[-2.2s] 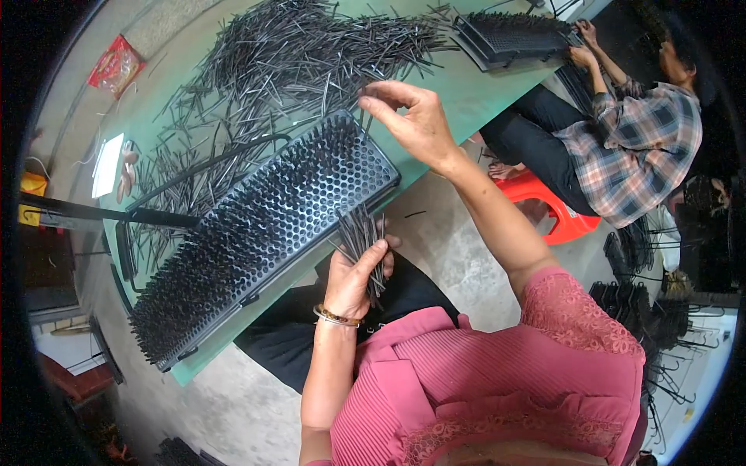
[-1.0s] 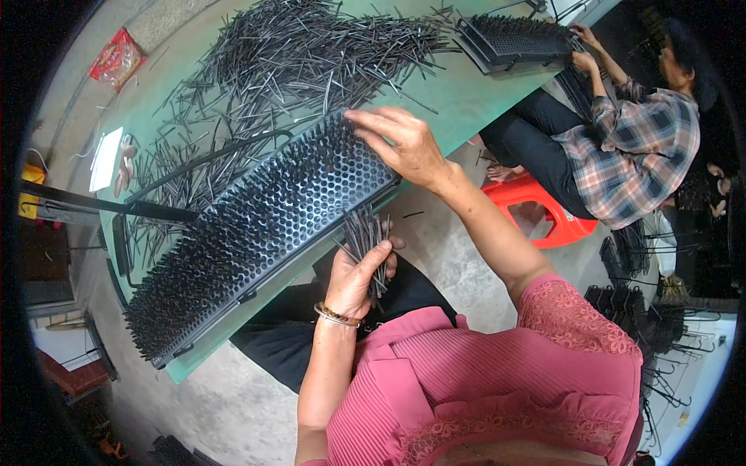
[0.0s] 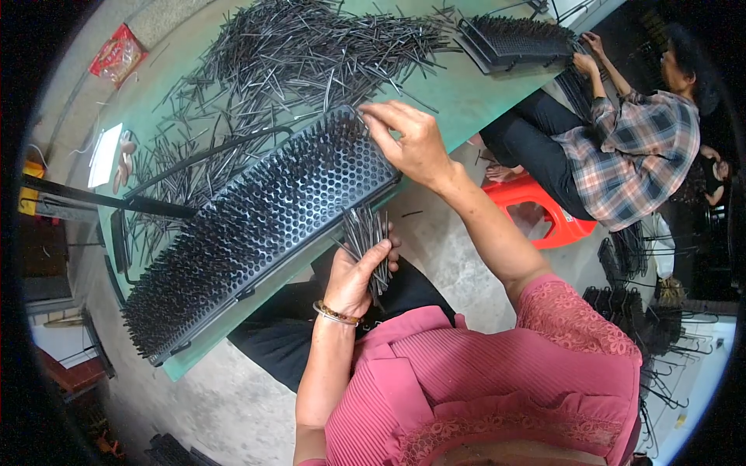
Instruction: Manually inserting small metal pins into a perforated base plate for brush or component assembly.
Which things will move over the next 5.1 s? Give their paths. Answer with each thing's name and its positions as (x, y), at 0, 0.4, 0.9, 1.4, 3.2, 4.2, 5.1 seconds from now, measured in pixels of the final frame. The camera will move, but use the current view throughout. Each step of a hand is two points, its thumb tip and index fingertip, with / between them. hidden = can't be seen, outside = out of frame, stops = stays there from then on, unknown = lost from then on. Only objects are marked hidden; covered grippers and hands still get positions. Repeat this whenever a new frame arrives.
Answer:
bundle of thin dark metal pins: (368, 241) (362, 240) (358, 239) (357, 241) hidden (366, 243) (347, 245)
left hand: (387, 242)/(388, 227) (381, 238)/(383, 227) (373, 235)/(376, 222) (372, 233)/(376, 226) unknown
right hand: (369, 123)/(366, 108) (370, 137)/(366, 124) (369, 209)/(368, 208) (383, 109)/(380, 103) (364, 133)/(359, 119) (361, 147)/(366, 141) (375, 151)/(374, 141)

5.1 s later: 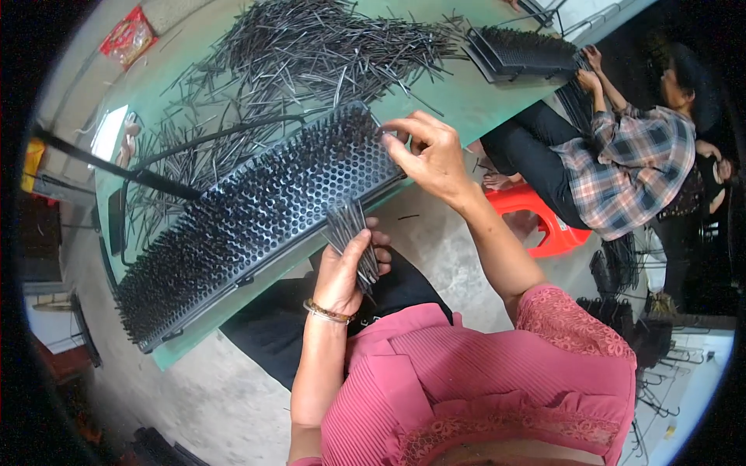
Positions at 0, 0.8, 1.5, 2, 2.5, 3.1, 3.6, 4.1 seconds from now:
left hand: (366, 232)/(374, 224) (369, 244)/(374, 233) (364, 244)/(370, 236) (360, 246)/(368, 238) (356, 242)/(364, 230) (363, 229)/(367, 215) (355, 233)/(366, 224) (362, 231)/(368, 222)
right hand: (387, 146)/(386, 136) (376, 195)/(365, 190) (337, 146)/(325, 138) (328, 164)/(319, 154) (350, 195)/(348, 188) (351, 140)/(346, 118) (337, 164)/(335, 148) (375, 161)/(366, 153)

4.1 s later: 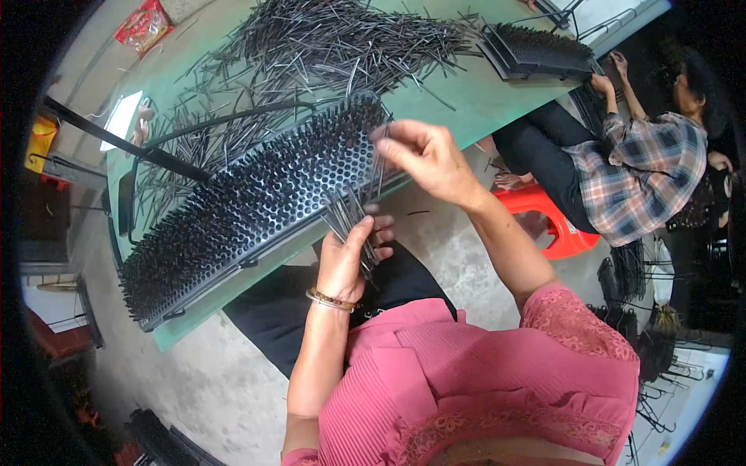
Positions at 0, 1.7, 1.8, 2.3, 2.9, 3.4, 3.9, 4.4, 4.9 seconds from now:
bundle of thin dark metal pins: (351, 224) (353, 225) (357, 225) (364, 219) (363, 225) (365, 225) stops
left hand: (366, 218)/(374, 210) (369, 221)/(374, 212) (373, 222)/(378, 214) (377, 215)/(388, 205) (379, 220)/(386, 213) (380, 221)/(390, 212) (383, 221)/(392, 214) (386, 215)/(396, 208) (386, 215)/(394, 207)
right hand: (382, 148)/(374, 141) (356, 141)/(343, 125) (359, 136)/(349, 125) (378, 178)/(374, 174) (377, 112)/(374, 101) (374, 117)/(371, 107) (371, 130)/(366, 118) (378, 190)/(375, 192) (406, 98)/(405, 91)

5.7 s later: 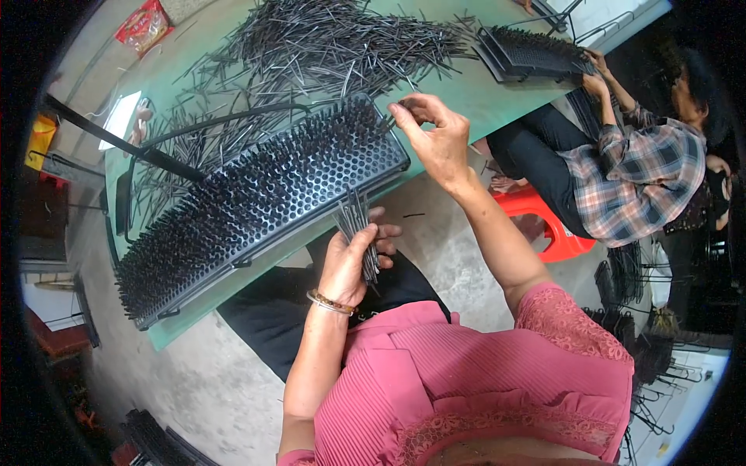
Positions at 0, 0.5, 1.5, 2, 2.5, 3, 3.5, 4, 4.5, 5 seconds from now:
bundle of thin dark metal pins: (357, 225) (361, 228) (356, 225) (352, 229) (348, 274) (340, 275) (337, 260) (329, 250) (328, 235) (334, 238)
left hand: (372, 224)/(380, 213) (376, 226)/(385, 216) (371, 221)/(384, 208) (363, 222)/(378, 213) (368, 276)/(378, 275) (358, 278)/(368, 278) (355, 260)/(365, 258) (347, 245)/(361, 239) (341, 230)/(355, 223) (347, 236)/(358, 228)
right hand: (396, 109)/(403, 102) (374, 126)/(375, 108) (368, 198)/(368, 195) (380, 150)/(370, 147) (326, 139)/(318, 137) (324, 145)/(319, 140) (318, 162)/(313, 152) (333, 224)/(330, 220) (355, 179)/(349, 177) (348, 133)/(348, 123)

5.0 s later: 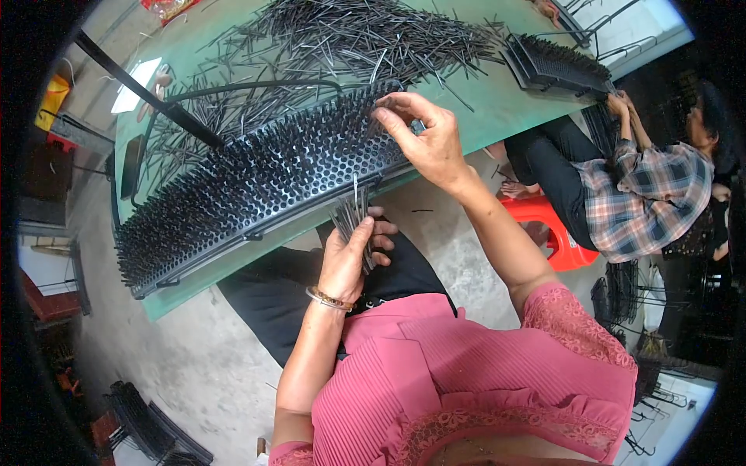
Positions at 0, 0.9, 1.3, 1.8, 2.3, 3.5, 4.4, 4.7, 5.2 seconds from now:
bundle of thin dark metal pins: (353, 219) (357, 223) (355, 218) (371, 214) (366, 224) (365, 228) (371, 226) stops
left hand: (368, 219)/(378, 213) (371, 220)/(382, 215) (366, 211)/(379, 202) (388, 210)/(399, 203) (386, 216)/(398, 207) (383, 220)/(396, 211) (389, 220)/(399, 207) stops
right hand: (383, 115)/(383, 105) (355, 135)/(352, 125) (362, 173)/(359, 170) (383, 181)/(375, 180) (398, 102)/(395, 95) (384, 124)/(384, 98) (385, 128)/(378, 114) (388, 116)/(385, 100) (390, 128)/(387, 113)

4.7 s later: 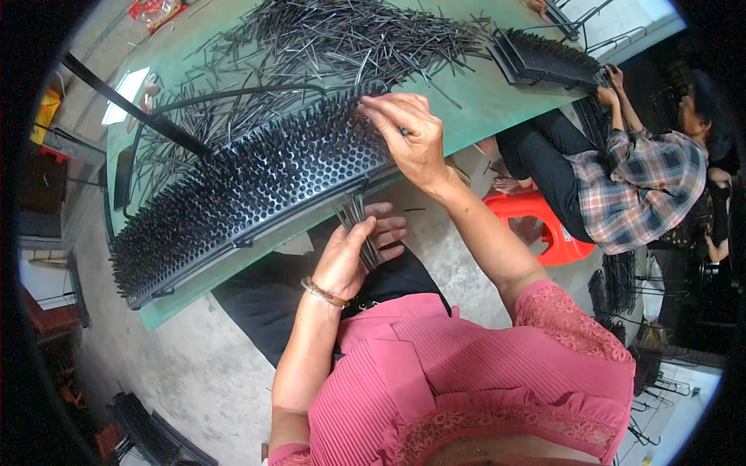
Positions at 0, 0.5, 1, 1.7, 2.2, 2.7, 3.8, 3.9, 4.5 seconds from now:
right hand: (371, 116)/(368, 101) (374, 128)/(370, 113) (380, 181)/(374, 182) (384, 191)/(379, 186) (410, 133)/(407, 126) (392, 107)/(391, 93) (383, 127)/(380, 110) (380, 128)/(376, 110) (391, 120)/(391, 105)

